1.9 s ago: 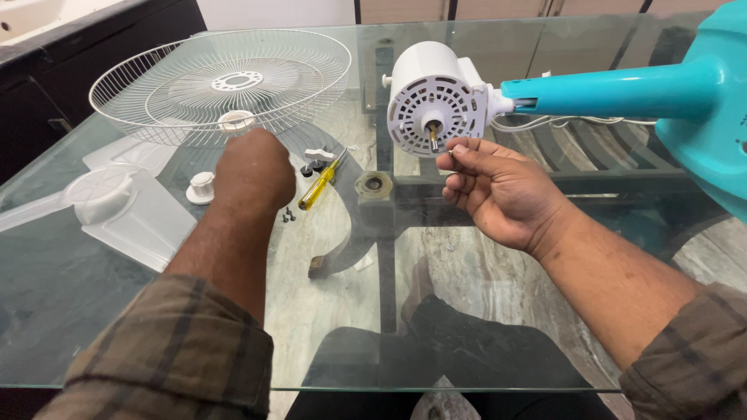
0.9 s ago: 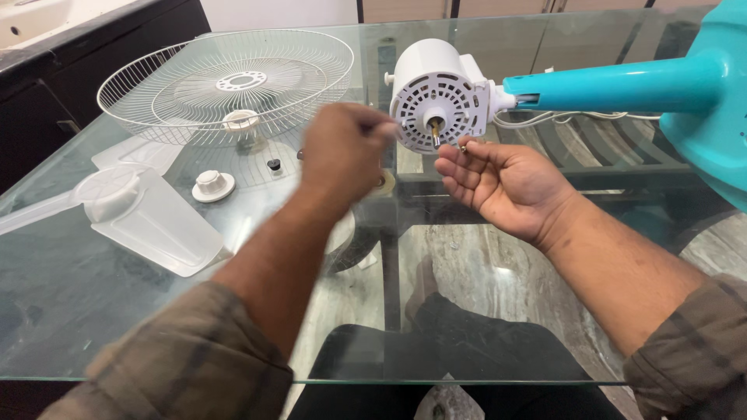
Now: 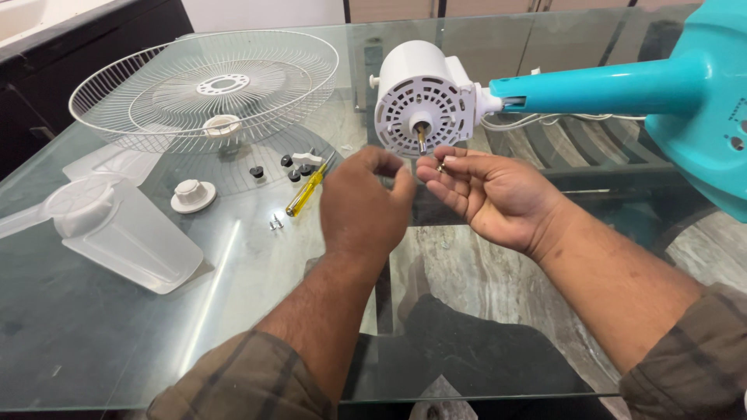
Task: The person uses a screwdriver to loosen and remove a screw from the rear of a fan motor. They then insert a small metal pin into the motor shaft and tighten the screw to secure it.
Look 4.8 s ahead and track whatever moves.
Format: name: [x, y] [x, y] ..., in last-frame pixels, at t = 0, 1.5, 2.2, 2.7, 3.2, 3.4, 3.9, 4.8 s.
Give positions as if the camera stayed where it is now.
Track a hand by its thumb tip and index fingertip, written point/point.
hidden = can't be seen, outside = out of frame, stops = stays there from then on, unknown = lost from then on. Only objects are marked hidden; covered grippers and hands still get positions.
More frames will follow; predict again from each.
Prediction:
small silver screw: [441, 168] hidden hidden hidden [400, 203] hidden hidden hidden
left hand: [407, 167]/[399, 167] [433, 188]/[430, 179] [427, 183]/[421, 177] [414, 171]/[408, 165] [284, 177]/[264, 189] [287, 183]/[262, 192] [293, 185]/[257, 193] [295, 154]/[274, 156]
right hand: [455, 155]/[437, 153] [446, 178]/[425, 161] [442, 174]/[435, 155] [436, 173]/[435, 162] [408, 215]/[403, 199] [404, 223]/[398, 206] [407, 221]/[401, 208] [414, 211]/[420, 205]

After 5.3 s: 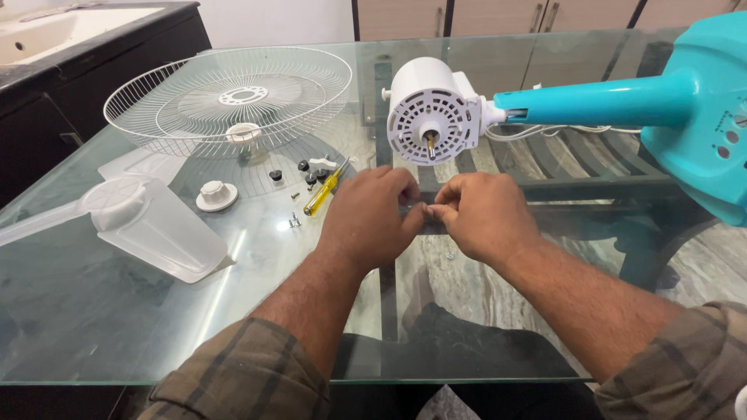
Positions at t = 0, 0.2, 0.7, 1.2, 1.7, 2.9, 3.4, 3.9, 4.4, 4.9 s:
small silver screw: hidden [426, 208] [454, 182] [465, 173] [475, 163] [484, 145] [482, 144] [482, 147] hidden hidden
left hand: [419, 210]/[407, 198] [415, 209]/[403, 204] [417, 210]/[406, 206] [416, 202]/[386, 155] [446, 176]/[366, 126] [469, 164]/[391, 105] [472, 154]/[392, 104] [465, 159]/[394, 104] [471, 148]/[393, 105] [453, 128]/[408, 121]
right hand: [429, 212]/[442, 203] [434, 214]/[450, 205] [462, 179]/[464, 188] [493, 162]/[499, 158] [477, 171]/[482, 164] [483, 152]/[486, 157] [483, 150]/[487, 154] [485, 153]/[489, 159] [481, 159]/[485, 158] [484, 160]/[484, 155]

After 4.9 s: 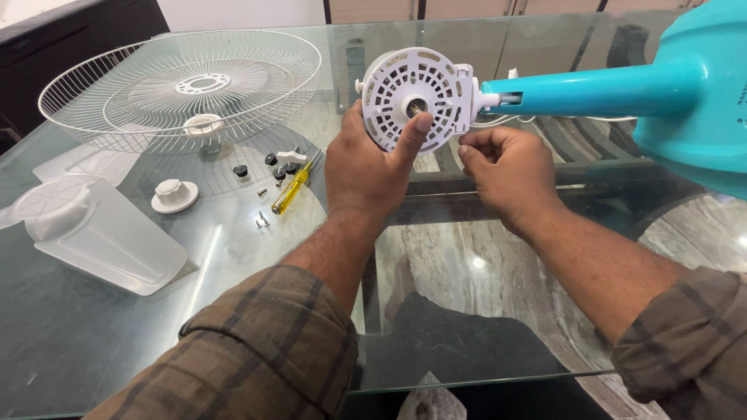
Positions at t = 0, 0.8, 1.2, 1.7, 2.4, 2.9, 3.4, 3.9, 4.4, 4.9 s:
left hand: [431, 117]/[385, 111] [458, 143]/[388, 115] [459, 147]/[379, 104] [460, 150]/[380, 105] [461, 150]/[379, 106] [463, 151]/[378, 105] [464, 151]/[379, 106] [462, 152]/[378, 106] [460, 153]/[377, 106] [453, 156]/[373, 108]
right hand: [463, 151]/[463, 146] [472, 122]/[471, 119] [465, 119]/[459, 125] [465, 116]/[462, 130] [469, 111]/[457, 127] [465, 112]/[454, 131] [466, 120]/[458, 133] [466, 119]/[455, 132] [466, 123]/[456, 133] [463, 131]/[457, 139]

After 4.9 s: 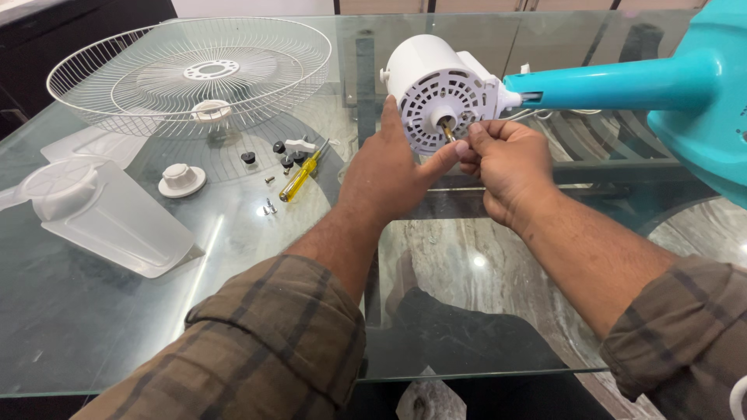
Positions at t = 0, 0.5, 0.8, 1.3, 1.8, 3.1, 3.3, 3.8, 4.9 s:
yellow screwdriver: [302, 174] [302, 174] [302, 174] hidden hidden [489, 121] [513, 139] [483, 149] [474, 152]
left hand: [462, 150]/[384, 99] [457, 154]/[392, 98] [450, 173]/[378, 109] [380, 180]/[343, 164] [349, 180]/[344, 161] [430, 138]/[365, 100] [452, 165]/[370, 108] [454, 153]/[403, 98] [451, 156]/[392, 111]
right hand: [472, 126]/[466, 133] [486, 114]/[468, 132] [487, 105]/[464, 142] [474, 105]/[460, 151] [478, 106]/[462, 151] [481, 120]/[484, 121] [512, 124]/[512, 125] [471, 137]/[497, 123] [468, 146]/[472, 129]

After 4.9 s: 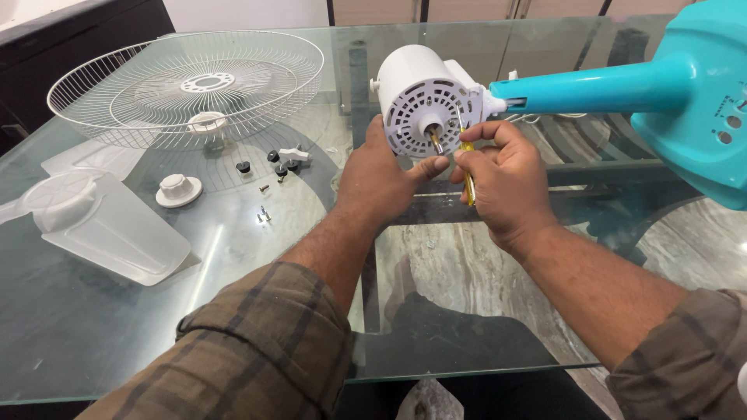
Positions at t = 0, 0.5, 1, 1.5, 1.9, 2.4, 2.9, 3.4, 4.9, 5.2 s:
yellow screwdriver: [467, 160] [459, 162] [448, 166] [446, 162] [449, 160] [454, 150] [461, 145] [466, 148] [474, 146] [474, 150]
left hand: [445, 164]/[386, 121] [439, 123]/[376, 123] [442, 127]/[377, 126] [440, 131]/[375, 127] stops
right hand: [461, 154]/[465, 138] [458, 152]/[467, 129] [447, 149]/[439, 157] [448, 146]/[438, 157] [451, 143]/[435, 155] [459, 130]/[446, 146] [468, 127]/[445, 145] [457, 132]/[449, 139] [467, 137]/[463, 145] [471, 140]/[464, 150]

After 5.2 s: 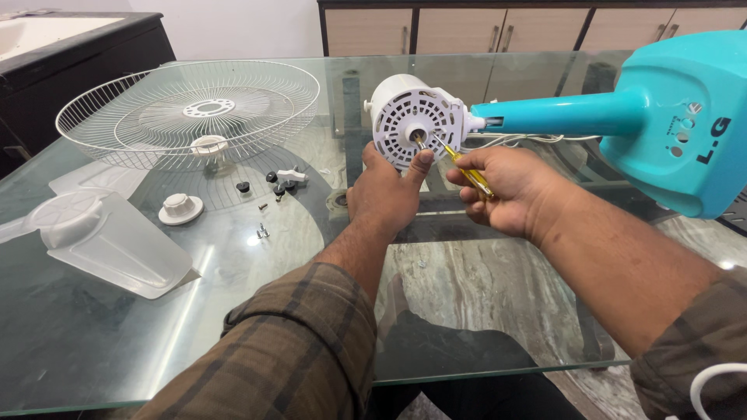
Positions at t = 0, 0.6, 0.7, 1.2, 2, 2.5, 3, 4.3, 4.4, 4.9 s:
yellow screwdriver: [465, 168] [494, 155] [491, 147] [483, 137] [488, 137] [491, 133] [487, 142] [458, 181] [462, 177] [469, 159]
right hand: [462, 159]/[455, 168] [457, 143]/[454, 153] [450, 140]/[448, 147] [441, 128]/[442, 134] [448, 129]/[445, 133] [445, 128]/[445, 131] [451, 137]/[445, 144] [454, 162]/[441, 173] [457, 158]/[447, 169] [476, 146]/[461, 154]

